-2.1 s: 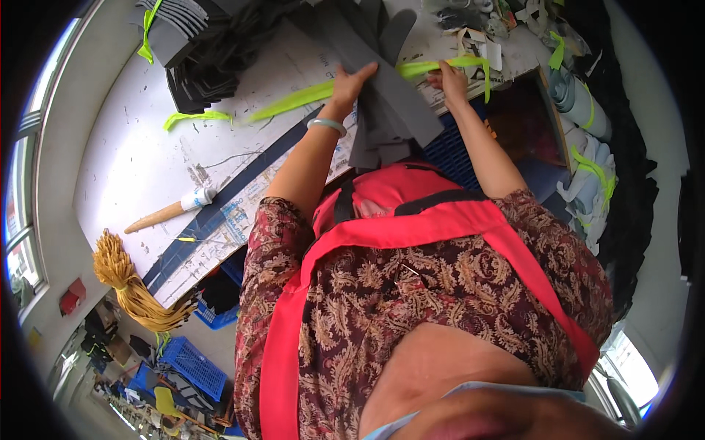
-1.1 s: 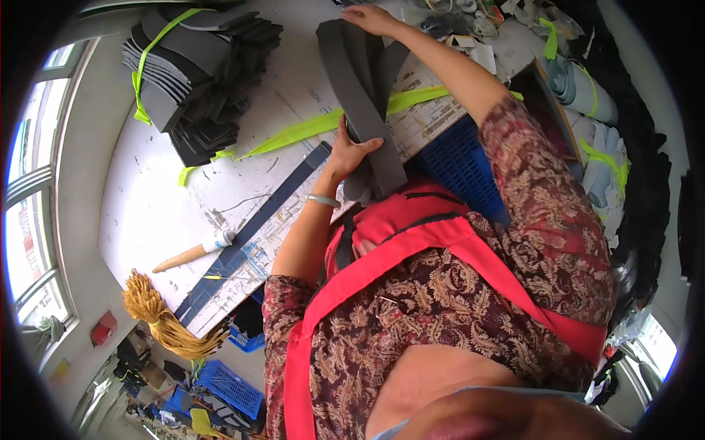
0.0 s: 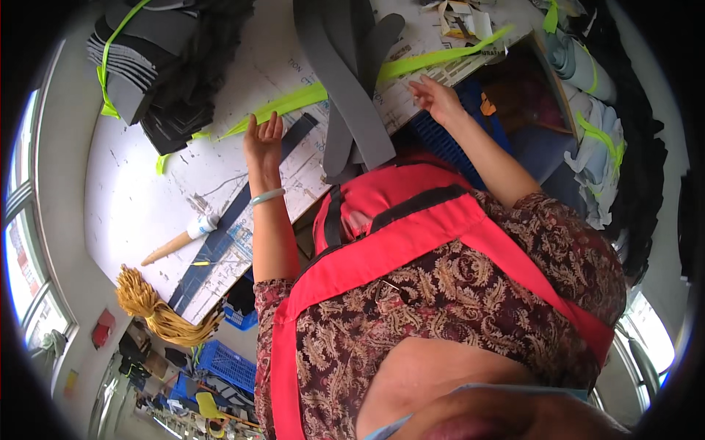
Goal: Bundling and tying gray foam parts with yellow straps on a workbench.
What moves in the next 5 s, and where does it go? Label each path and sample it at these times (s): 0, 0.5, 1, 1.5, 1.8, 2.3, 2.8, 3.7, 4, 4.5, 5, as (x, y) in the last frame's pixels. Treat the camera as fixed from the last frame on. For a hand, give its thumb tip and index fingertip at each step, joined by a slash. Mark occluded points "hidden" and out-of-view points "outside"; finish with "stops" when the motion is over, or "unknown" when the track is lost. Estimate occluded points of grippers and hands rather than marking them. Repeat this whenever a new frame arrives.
small stack of long gray foam strips: (349, 82) (349, 82) (334, 85) (335, 93) (335, 76) (354, 77) (349, 69) (335, 65) (313, 71) (337, 61) (338, 66)
neon yellow strap: (317, 93) (278, 55) (317, 59) (331, 75) (347, 52) (346, 60) (346, 64) (341, 64) (318, 64) (346, 51) (352, 58)
left hand: (250, 116)/(262, 116) (302, 57)/(297, 46) (345, 59)/(347, 72) (332, 73)/(339, 74) (328, 62)/(333, 61) (325, 47)/(335, 51) (272, 63)/(285, 66) (264, 75)/(266, 83) (238, 86)/(255, 81) (332, 56)/(334, 55) (331, 51)/(339, 58)
right hand: (421, 76)/(415, 79) (378, 53)/(373, 48) (357, 61)/(362, 58) (345, 77)/(333, 73) (365, 39)/(365, 41) (352, 55)/(355, 56) (410, 41)/(404, 50) (406, 43)/(418, 46) (442, 16)/(440, 6) (368, 26)/(359, 32) (363, 31)/(359, 44)

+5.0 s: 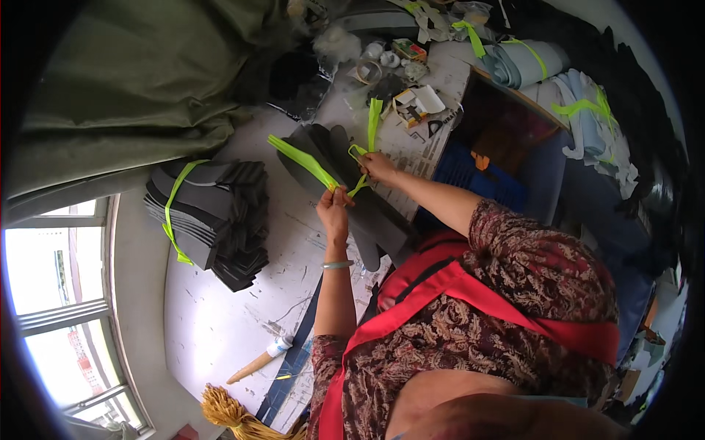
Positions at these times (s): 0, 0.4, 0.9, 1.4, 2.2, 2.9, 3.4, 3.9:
small stack of long gray foam strips: (352, 194) (346, 204) (346, 197) (347, 197) (351, 198) (344, 204) (332, 168) (325, 8)
neon yellow strap: (355, 187) (316, 182) (330, 174) (343, 193) (346, 200) (345, 211) (355, 191) outside
left hand: (339, 187)/(346, 190) (337, 200)/(343, 201) (331, 197)/(341, 201) (349, 205)/(348, 204) (339, 200)/(339, 197) (344, 228)/(343, 227) (341, 222)/(340, 212) (370, 267)/(374, 262)
right hand: (358, 157)/(359, 169) (326, 200)/(328, 198) (351, 198)/(354, 190) (343, 192)/(338, 190) (340, 196)/(340, 195) (361, 176)/(358, 166) (368, 204)/(363, 174) outside

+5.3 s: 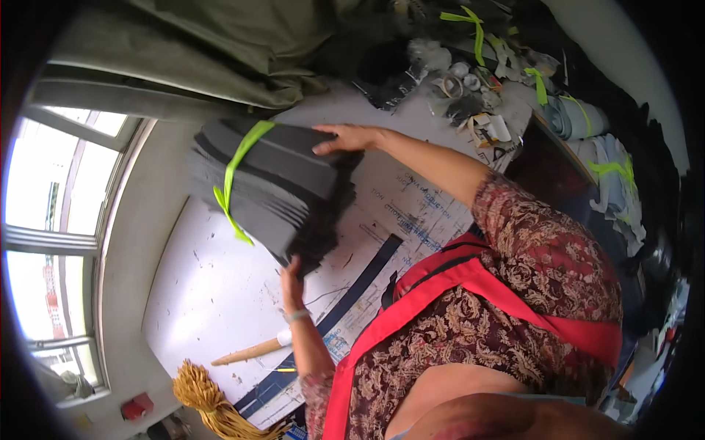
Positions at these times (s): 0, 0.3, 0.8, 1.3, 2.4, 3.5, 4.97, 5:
large tied bundle of gray foam pieces: (273, 189) (304, 208) (407, 99) (492, 61) (480, 28) stops
tapered wooden stick with white handle: (259, 350) (259, 350) (259, 350) (259, 350) (259, 350) (259, 350) (225, 359) (226, 354)
small yellow pen-like tool: (285, 370) (285, 370) (285, 370) (285, 370) (285, 370) (285, 370) (245, 368) (247, 363)
left hand: (296, 257)/(298, 250) (327, 285)/(323, 273) (347, 185)/(346, 165) (410, 91)/(402, 63) (418, 170)/(424, 153) (358, 236)/(359, 232) (277, 349)/(280, 348) (277, 351)/(279, 349)
right hand: (317, 154)/(316, 131) (409, 212)/(388, 170) (500, 165)/(499, 128) (571, 140)/(568, 118) (554, 76)/(559, 74) (454, 142)/(458, 119) (285, 329)/(277, 320) (287, 333)/(282, 323)

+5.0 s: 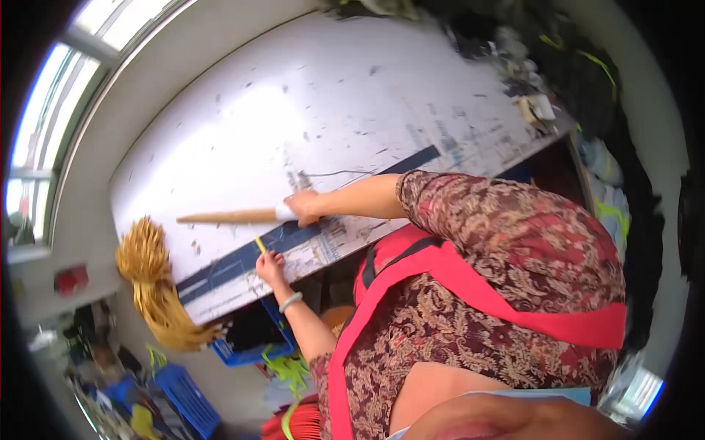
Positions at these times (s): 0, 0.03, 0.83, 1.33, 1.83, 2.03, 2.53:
tapered wooden stick with white handle: (245, 217) (249, 209) (413, 131) (488, 96) (496, 101) stops
small yellow pen-like tool: (261, 245) (263, 240) hidden hidden (540, 136) (539, 139) hidden
left hand: (270, 243)/(271, 244) (267, 247)/(269, 246) (430, 194)/(430, 198) (468, 197)/(468, 195) (495, 174)/(495, 176) (509, 162)/(510, 162) (479, 192)/(475, 191)
right hand: (307, 217)/(297, 203) (308, 223)/(301, 210) (430, 193)/(423, 176) (502, 147)/(504, 132) (502, 148)/(502, 143) (506, 156)/(505, 152) (510, 147)/(508, 143)

